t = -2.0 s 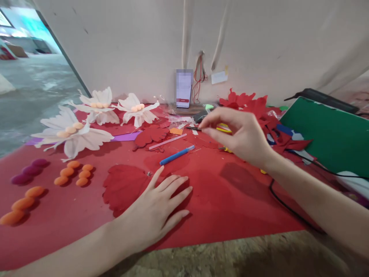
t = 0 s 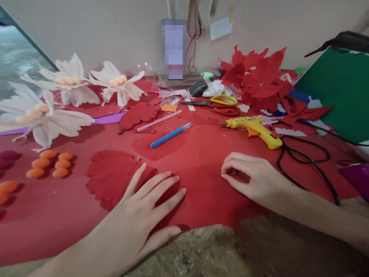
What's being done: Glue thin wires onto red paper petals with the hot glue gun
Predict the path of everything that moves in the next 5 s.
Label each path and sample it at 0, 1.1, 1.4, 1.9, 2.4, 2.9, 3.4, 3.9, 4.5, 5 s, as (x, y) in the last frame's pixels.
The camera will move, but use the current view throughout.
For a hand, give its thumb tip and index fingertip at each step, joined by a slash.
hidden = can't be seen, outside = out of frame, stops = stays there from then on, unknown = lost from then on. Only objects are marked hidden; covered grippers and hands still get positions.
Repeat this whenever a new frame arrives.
thin metal wire: (202, 176) (205, 153) (202, 148) (171, 100) (175, 90) (137, 56) (165, 91) (178, 113) (170, 118) (163, 119)
scissors with yellow and red handles: (213, 104) (213, 104) (213, 104) (213, 104) (208, 98) (229, 49) (215, 131) (214, 136) (201, 126) (199, 94)
left hand: (179, 228)/(185, 195) (196, 155)/(198, 163) (203, 150)/(200, 159) (160, 111)/(162, 112) (163, 107)/(164, 108) (137, 88)/(134, 88) (157, 106)/(159, 107) (180, 118)/(175, 129) (171, 121)/(164, 133) (166, 119)/(161, 128)
right hand: (227, 170)/(227, 179) (213, 152)/(210, 163) (209, 151)/(203, 156) (223, 100)/(214, 100) (218, 107)/(205, 98) (218, 75)/(217, 64) (215, 155)/(233, 152) (210, 155)/(225, 158) (191, 136)/(206, 140) (186, 105)/(187, 103)

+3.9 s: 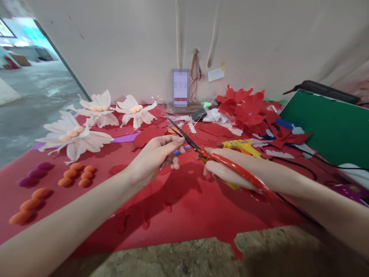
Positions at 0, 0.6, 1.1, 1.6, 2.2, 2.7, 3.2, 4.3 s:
thin metal wire: (184, 138) (177, 141) (172, 141) (168, 142) (171, 159) (183, 172) (195, 190) (193, 190)
scissors with yellow and red handles: (208, 156) (201, 148) (200, 124) (201, 126) (208, 128) stops
red scalloped paper petal: (202, 195) (202, 195) (202, 195) (202, 195) (201, 192) (203, 190) (202, 186) (202, 186)
left hand: (185, 142)/(182, 149) (178, 142)/(173, 152) (175, 141)/(171, 148) (171, 138)/(169, 144) (180, 141)/(174, 146) (189, 155)/(183, 157) (199, 174)/(191, 168) (198, 213)/(195, 166)
right hand: (207, 170)/(219, 173) (193, 155)/(205, 158) (190, 131)/(191, 128) (199, 132)/(199, 126) (200, 222)/(199, 197) (209, 204)/(193, 194) (214, 192)/(203, 192) (217, 202)/(202, 206)

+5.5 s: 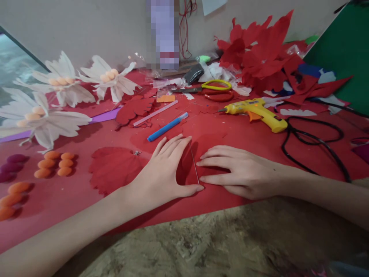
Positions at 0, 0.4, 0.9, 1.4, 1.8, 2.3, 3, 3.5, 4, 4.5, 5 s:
yellow hot glue gun: (255, 110) (255, 110) (255, 110) (255, 110) (255, 110) (254, 109) (249, 105) (235, 132) (237, 134) (239, 130) (236, 123)
left hand: (200, 189)/(193, 142) (204, 189)/(193, 147) (202, 186)/(194, 145) (198, 184)/(192, 141) (198, 184)/(193, 149) (198, 186)/(193, 149) (198, 185)/(189, 143) (202, 189)/(190, 144) (202, 188)/(192, 144) (203, 189)/(192, 143) (202, 189)/(189, 142)
right hand: (220, 179)/(203, 183) (220, 179)/(203, 183) (221, 179)/(202, 182) (219, 179)/(200, 180) (220, 174)/(203, 175) (258, 119)/(259, 116) (237, 132)/(257, 103) (233, 148)/(240, 131) (231, 152)/(242, 133) (233, 146)/(243, 127) (235, 140)/(237, 118)

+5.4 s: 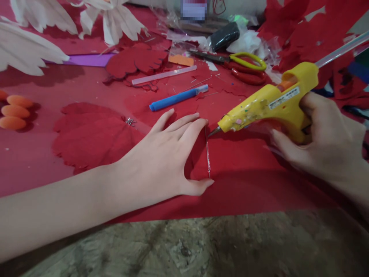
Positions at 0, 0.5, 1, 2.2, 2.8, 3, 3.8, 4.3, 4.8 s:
yellow hot glue gun: (275, 102) (276, 98) (269, 127) (272, 111) (272, 103) (276, 103) (276, 98) (273, 98) (270, 100)
right hand: (269, 129)/(286, 94) (259, 129)/(283, 96) (253, 153)/(270, 126) (254, 141)/(278, 108) (254, 137)/(281, 100) (258, 138)/(286, 98) (258, 134)/(284, 97) (252, 133)/(283, 92) (252, 135)/(279, 98)

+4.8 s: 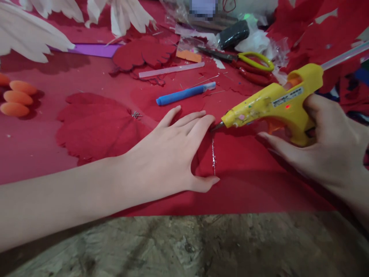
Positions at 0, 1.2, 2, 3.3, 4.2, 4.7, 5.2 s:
yellow hot glue gun: (280, 100) (280, 109) (303, 91) outside stops
red scalloped paper petal: (165, 99) (165, 99) (165, 99) (182, 97) (215, 58) (219, 64) (228, 56)
left hand: (215, 178)/(214, 124) (215, 179)/(213, 123) (213, 180)/(211, 122) (168, 112)/(172, 111) (195, 40)/(178, 50) (218, 80)/(211, 84) (182, 84)/(188, 85)
right hand: (259, 135)/(289, 98) (262, 140)/(286, 107) (269, 129)/(298, 96) (269, 147)/(249, 127) unknown

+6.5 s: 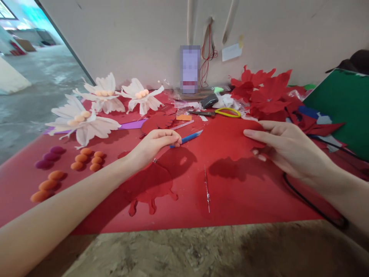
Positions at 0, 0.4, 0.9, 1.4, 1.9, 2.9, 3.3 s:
red scalloped paper petal: (232, 139) (233, 139) (233, 157) (229, 182) (223, 186) (216, 183) (217, 184)
left hand: (179, 140)/(177, 147) (186, 145)/(181, 149) (181, 145)/(169, 151) (183, 146)/(184, 147) (198, 191)/(209, 202) (195, 187)/(202, 202) (198, 187)/(200, 198)
right hand: (239, 138)/(248, 135) (243, 135)/(252, 137) (244, 149)/(256, 151) (236, 168)/(250, 170) (228, 172)/(241, 175) (219, 170)/(231, 172) (221, 170)/(228, 172)

